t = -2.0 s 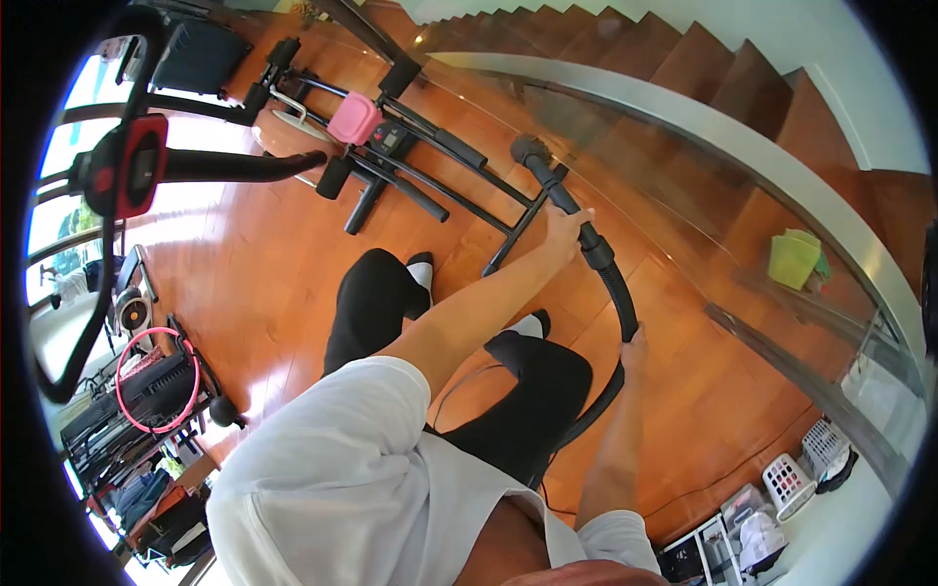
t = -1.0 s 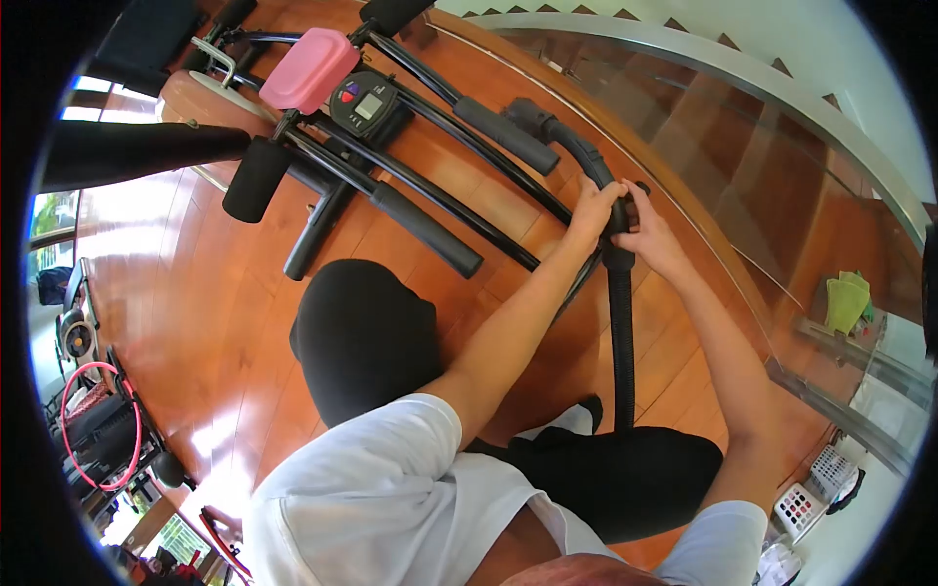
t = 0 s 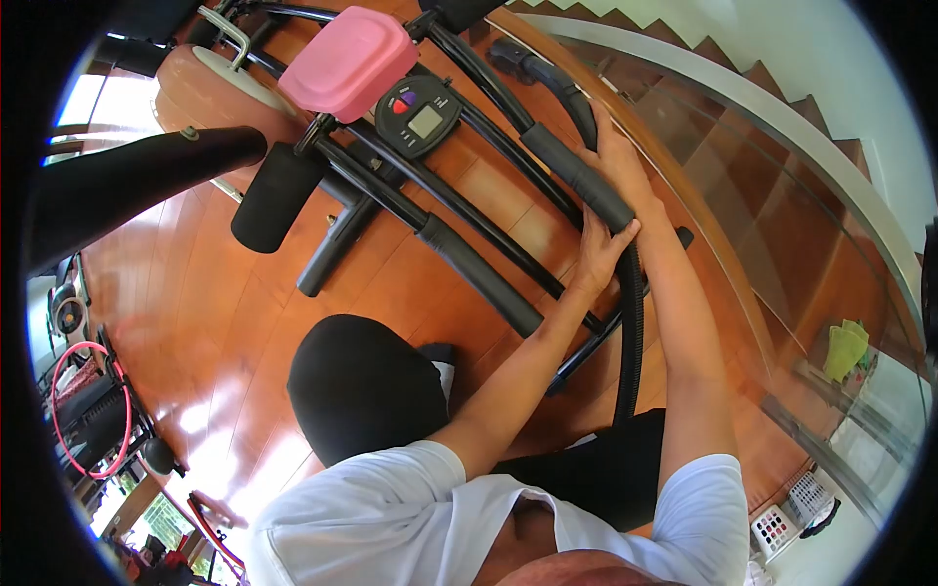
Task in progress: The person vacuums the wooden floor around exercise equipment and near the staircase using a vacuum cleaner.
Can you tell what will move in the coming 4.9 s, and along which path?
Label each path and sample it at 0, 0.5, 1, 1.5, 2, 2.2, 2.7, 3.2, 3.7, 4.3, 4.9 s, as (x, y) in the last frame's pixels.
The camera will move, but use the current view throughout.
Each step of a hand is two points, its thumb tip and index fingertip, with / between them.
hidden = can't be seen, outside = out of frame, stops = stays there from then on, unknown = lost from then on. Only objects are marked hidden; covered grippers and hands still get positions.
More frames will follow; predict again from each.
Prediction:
black vacuum hose with brush nozzle: (580, 114) (594, 129) (646, 185) (686, 245) (668, 243) (677, 251) (652, 234) (664, 241) (694, 284) (705, 277) (682, 397)
left hand: (640, 223)/(605, 183) (650, 230)/(617, 182) (678, 234)/(636, 183) (700, 246)/(652, 194) (680, 233)/(628, 187) (692, 250)/(636, 205) (667, 222)/(644, 227) (673, 243)/(626, 214) (702, 291)/(656, 258) (713, 276)/(666, 237) (699, 395)/(685, 392)
right hand: (581, 150)/(592, 102) (593, 152)/(609, 132) (646, 217)/(646, 204) (678, 285)/(694, 268) (653, 278)/(669, 252) (673, 299)/(688, 266) (646, 265)/(651, 226) (671, 279)/(675, 249) (693, 327)/(701, 293) (698, 321)/(709, 303) (670, 423)/(684, 404)

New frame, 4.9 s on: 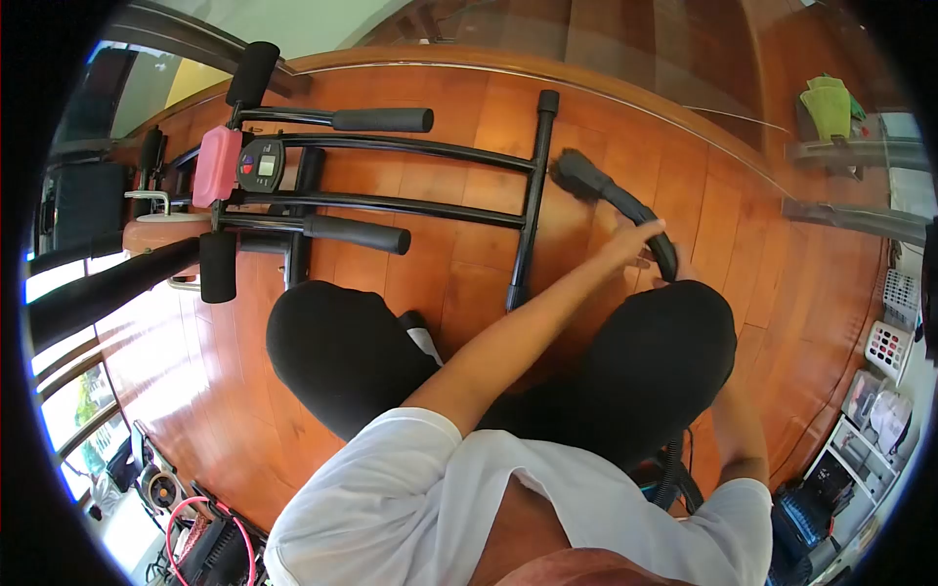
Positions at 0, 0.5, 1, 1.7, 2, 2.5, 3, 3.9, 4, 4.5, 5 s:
black vacuum hose with brush nozzle: (655, 237) (652, 230) (630, 161) (721, 197) (729, 205) (748, 224) (748, 213) (791, 243) (785, 258) (699, 254) (648, 229)
left hand: (661, 221)/(654, 231) (658, 209)/(648, 217) (637, 159)/(624, 167) (635, 164)/(627, 165) (657, 200)/(643, 197) (653, 208)/(642, 205) (634, 188)/(628, 186) (641, 223)/(634, 210) (643, 215)/(637, 203) (632, 183)/(625, 167) (631, 71)/(627, 47)
right hand: (664, 273)/(668, 246) (644, 248)/(652, 224) (626, 181)/(639, 156) (708, 215)/(713, 216) (723, 221)/(727, 216) (740, 238)/(747, 237) (739, 228)/(739, 228) (780, 248)/(778, 253) (772, 266)/(771, 271) (693, 273)/(700, 259) (643, 247)/(649, 231)

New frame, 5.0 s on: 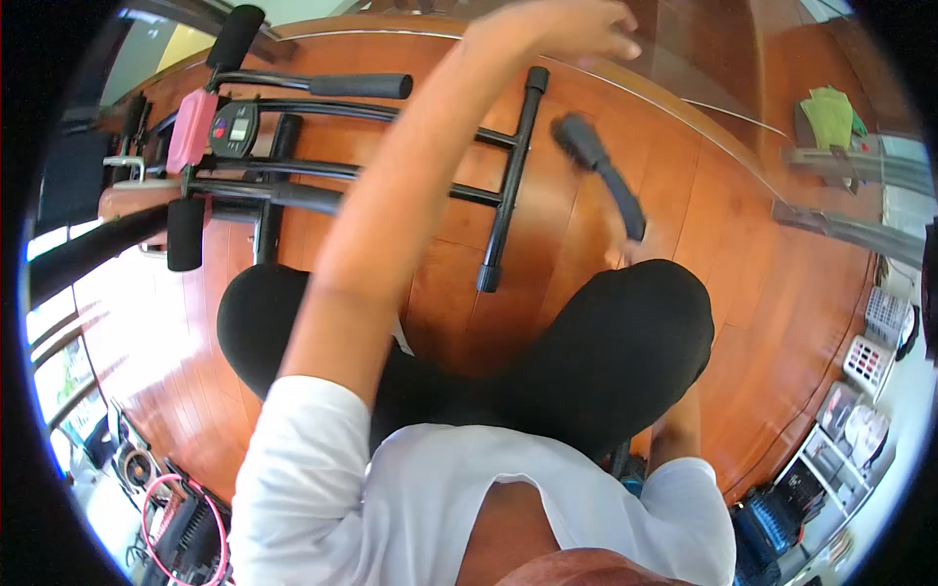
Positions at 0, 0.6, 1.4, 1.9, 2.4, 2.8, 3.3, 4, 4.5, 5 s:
black vacuum hose with brush nozzle: (632, 217) (634, 232) (463, 259) (359, 228) (333, 281) (323, 251) (332, 227) (319, 246) (325, 275) (318, 298)
left hand: (626, 45)/(624, 23) (379, 180)/(388, 139) (417, 286)/(416, 244) (364, 229)/(368, 212) (335, 278)/(331, 272) (350, 261)/(350, 254) (367, 247)/(364, 240) (300, 243)/(300, 236) (298, 279)/(297, 269) (300, 302)/(292, 294)
right hand: (625, 235)/(632, 220) (630, 256)/(638, 232) (474, 288)/(473, 254) (367, 288)/(365, 252) (358, 290)/(354, 254) (355, 287)/(351, 251) (349, 282)/(345, 247) (329, 263)/(327, 223) (349, 286)/(342, 249) (346, 308)/(334, 277)

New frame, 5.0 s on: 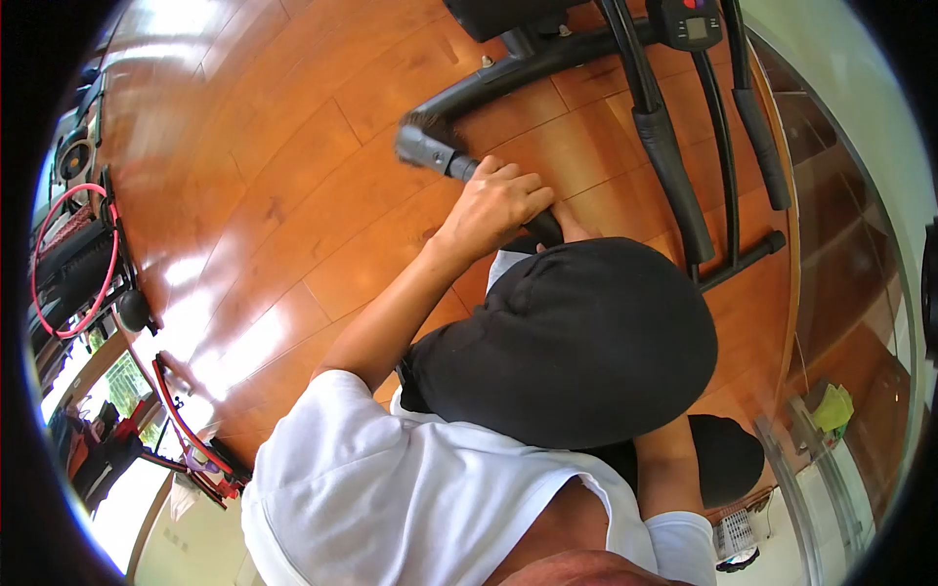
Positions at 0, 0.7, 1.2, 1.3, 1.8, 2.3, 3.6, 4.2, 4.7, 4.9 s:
black vacuum hose with brush nozzle: (539, 224) (590, 214) (595, 220) (605, 223) (554, 167) (607, 221) (734, 383) (718, 386) (735, 400) (737, 383)
left hand: (533, 216)/(539, 204) (588, 200)/(604, 195) (592, 208)/(604, 207) (602, 207)/(614, 206) (598, 229)/(600, 221) (606, 229)/(613, 215) (833, 374)/(840, 373) (756, 292)/(758, 273) (761, 286)/(762, 265) (765, 304)/(760, 286)
right hand: (544, 252)/(553, 209) (576, 235)/(595, 196) (578, 231)/(600, 197) (582, 232)/(603, 199) (598, 235)/(616, 207) (597, 249)/(612, 216) (727, 403)/(739, 388) (708, 404)/(718, 394) (719, 416)/(736, 401) (723, 400)/(738, 383)

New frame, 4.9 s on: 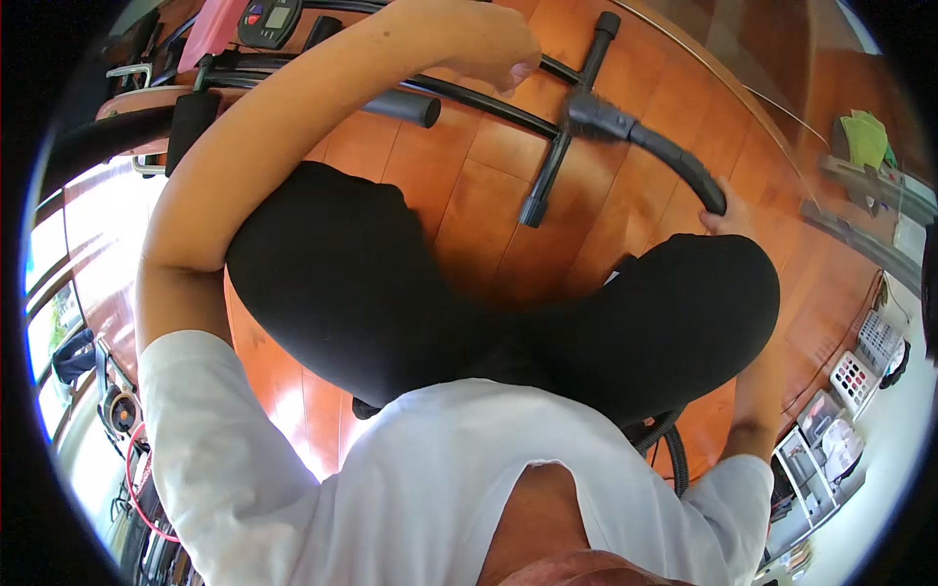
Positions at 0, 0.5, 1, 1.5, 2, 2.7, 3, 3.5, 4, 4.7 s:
black vacuum hose with brush nozzle: (701, 180) (673, 166) (694, 159) (687, 124) (695, 102) (763, 242) (789, 259) (797, 266) (804, 286) (816, 277)
left hand: (508, 71)/(496, 65) (512, 78)/(507, 73) (496, 75)/(498, 70) (502, 78)/(507, 68) (508, 79)/(515, 69) (502, 73)/(520, 64) (549, 77)/(566, 69) (704, 213)/(731, 209) (810, 295)/(816, 263) (828, 327)/(839, 306)
right hand: (700, 211)/(704, 179) (669, 197)/(675, 167) (689, 194)/(703, 161) (681, 154)/(691, 129) (683, 129)/(691, 108) (751, 258)/(757, 250) (773, 268)/(777, 265) (786, 275)/(790, 278) (796, 299)/(796, 299) (811, 284)/(807, 283)

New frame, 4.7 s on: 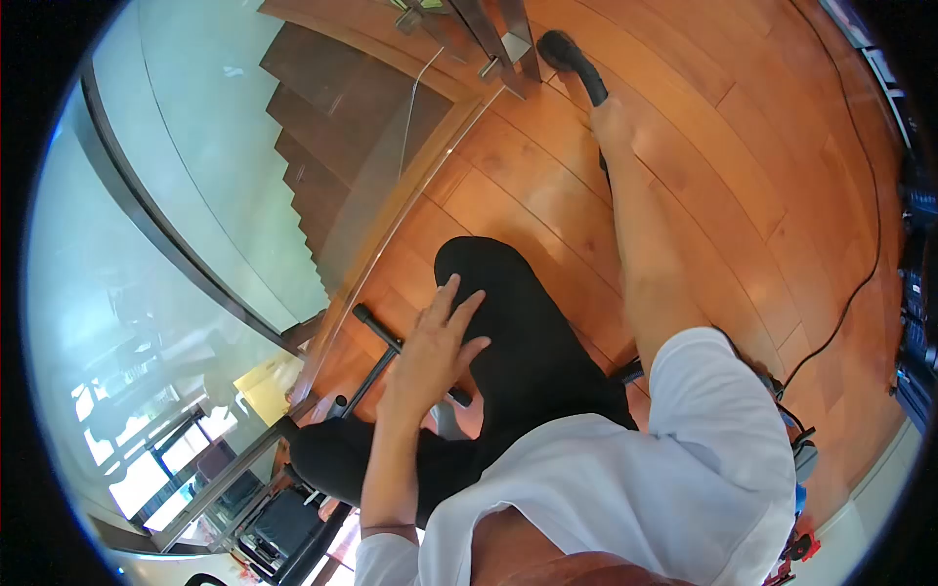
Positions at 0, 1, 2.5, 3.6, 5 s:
black vacuum hose with brush nozzle: (595, 88) (697, 203) (615, 181) (542, 204) (748, 247)
left hand: (482, 342)/(477, 293) (513, 315)/(534, 268) (511, 311)/(531, 265) (476, 302)/(490, 256) (598, 238)/(623, 202)
right hand: (601, 105)/(606, 103) (687, 220)/(699, 211) (622, 209)/(626, 187) (549, 222)/(557, 210) (744, 270)/(747, 266)

